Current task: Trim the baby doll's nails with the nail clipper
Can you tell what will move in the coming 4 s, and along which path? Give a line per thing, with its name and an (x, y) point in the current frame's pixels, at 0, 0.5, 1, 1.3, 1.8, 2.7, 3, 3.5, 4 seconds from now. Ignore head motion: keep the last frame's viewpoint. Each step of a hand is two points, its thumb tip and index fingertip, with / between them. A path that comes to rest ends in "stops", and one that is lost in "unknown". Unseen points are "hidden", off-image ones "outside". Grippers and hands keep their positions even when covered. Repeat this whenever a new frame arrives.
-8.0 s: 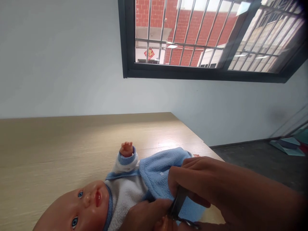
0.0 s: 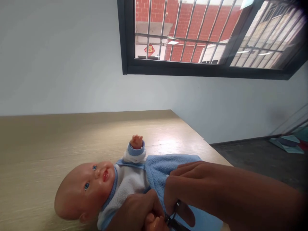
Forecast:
baby doll in blue and white outfit: (147, 188) (149, 188) (147, 188) (148, 189) (146, 188) (149, 189) (151, 189) (152, 192) (152, 194)
metal nail clipper: hidden (173, 216) (170, 214) (169, 215) (167, 217) (161, 227) (163, 227) (154, 227) (154, 226)
left hand: (174, 226)/(164, 218) (176, 223)/(171, 218) (168, 227)/(167, 225) (169, 224)/(167, 227) (177, 221)/(163, 215) (174, 230)/(165, 222) outside outside outside

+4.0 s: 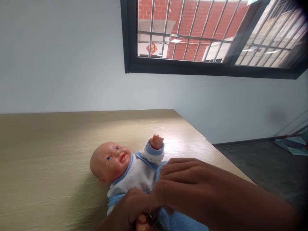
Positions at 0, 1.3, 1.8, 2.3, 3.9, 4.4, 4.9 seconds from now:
metal nail clipper: (154, 219) (153, 216) (153, 217) (155, 209) stops
left hand: (174, 228)/(156, 228) outside/(153, 229) outside/(159, 230) unknown
right hand: outside/(138, 224) (150, 230)/(141, 223) outside/(140, 225) (165, 222)/(158, 206) outside/(156, 202) (162, 230)/(153, 198) (165, 230)/(160, 209)

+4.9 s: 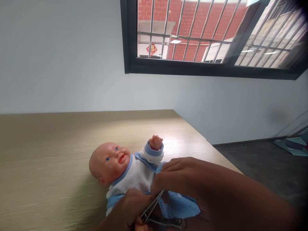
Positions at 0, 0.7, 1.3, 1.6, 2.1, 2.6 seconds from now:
left hand: outside/(148, 230) outside outside outside outside outside/(152, 227)
right hand: outside/(159, 210) (153, 230)/(144, 210) (156, 228)/(147, 209) (158, 228)/(147, 208) (163, 225)/(151, 202) (163, 223)/(152, 199)

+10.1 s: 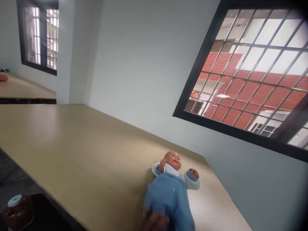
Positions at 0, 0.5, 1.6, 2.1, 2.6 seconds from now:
baby doll in blue and white outfit: hidden (166, 192) (182, 211) (183, 218) (182, 211)
metal nail clipper: (212, 210) (178, 222) outside outside outside

